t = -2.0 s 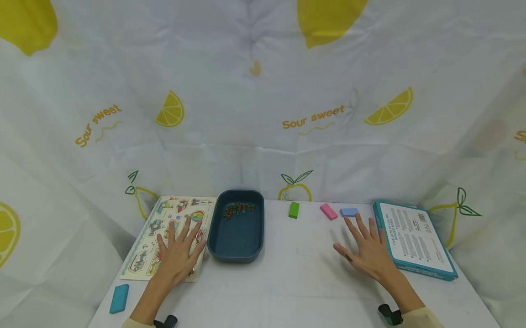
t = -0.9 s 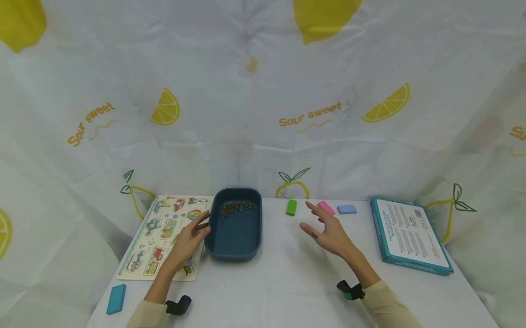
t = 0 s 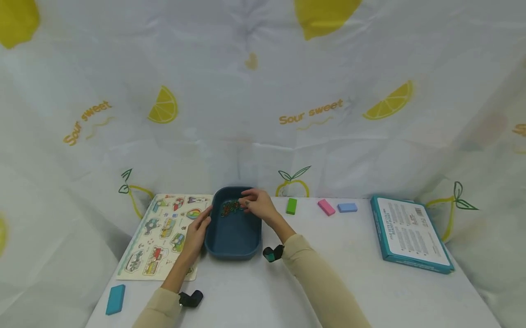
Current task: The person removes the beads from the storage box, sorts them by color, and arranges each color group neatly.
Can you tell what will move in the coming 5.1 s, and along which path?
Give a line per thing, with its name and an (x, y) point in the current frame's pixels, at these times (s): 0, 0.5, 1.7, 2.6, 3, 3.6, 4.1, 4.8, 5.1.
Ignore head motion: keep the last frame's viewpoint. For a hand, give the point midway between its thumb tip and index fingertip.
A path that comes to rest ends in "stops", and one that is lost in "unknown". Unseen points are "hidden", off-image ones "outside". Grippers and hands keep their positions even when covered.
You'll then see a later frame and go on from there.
right hand: (246, 198) (238, 209) (236, 206) (285, 224) (283, 226) (259, 200) (226, 205) (230, 216) (230, 212)

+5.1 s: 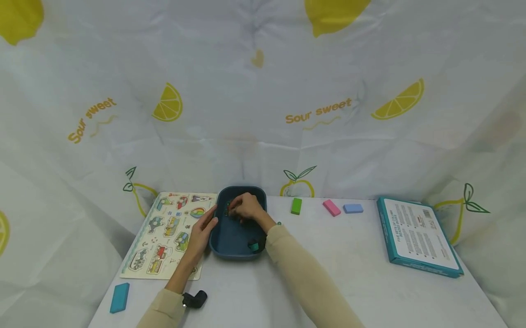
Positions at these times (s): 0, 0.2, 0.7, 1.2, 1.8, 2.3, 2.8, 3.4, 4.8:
red glass bead: hidden (233, 205) (276, 217) (280, 231) stops
right hand: (234, 212) (238, 205) (280, 217) (288, 232) (284, 224) (233, 213) (229, 226) (228, 229) (291, 236)

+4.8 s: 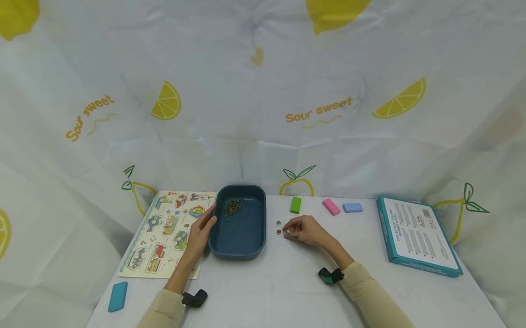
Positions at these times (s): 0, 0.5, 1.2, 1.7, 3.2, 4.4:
right hand: (291, 235) (270, 210) (234, 216) (234, 221) (295, 224) (258, 195)

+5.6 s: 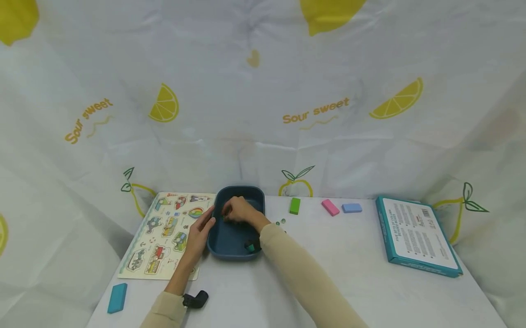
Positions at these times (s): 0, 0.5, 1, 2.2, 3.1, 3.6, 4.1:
green glass bead: hidden (270, 206) (291, 221) hidden (291, 224) stops
right hand: (228, 218) (273, 208) (297, 226) (290, 224) (297, 228) (292, 219) (240, 198)

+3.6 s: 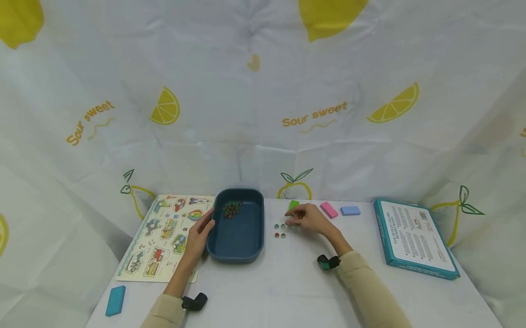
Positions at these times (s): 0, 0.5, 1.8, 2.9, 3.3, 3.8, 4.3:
red glass bead: hidden hidden (278, 224) (290, 235) stops
right hand: (291, 222) (239, 200) (283, 226) (285, 227) (237, 207) (229, 218) (233, 210)

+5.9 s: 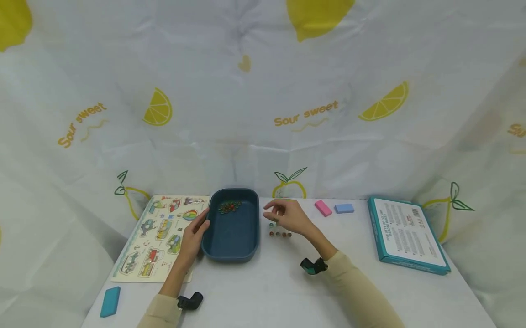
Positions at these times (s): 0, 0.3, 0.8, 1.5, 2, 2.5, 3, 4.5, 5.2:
red glass bead: hidden hidden hidden (230, 204) (278, 216) (294, 234) stops
glass bead: hidden hidden hidden hidden hidden hidden hidden (225, 211) (285, 217)
right hand: (271, 215) (241, 204) (236, 208) (235, 205) (283, 219) (300, 238) (292, 223) (230, 211) (290, 221)

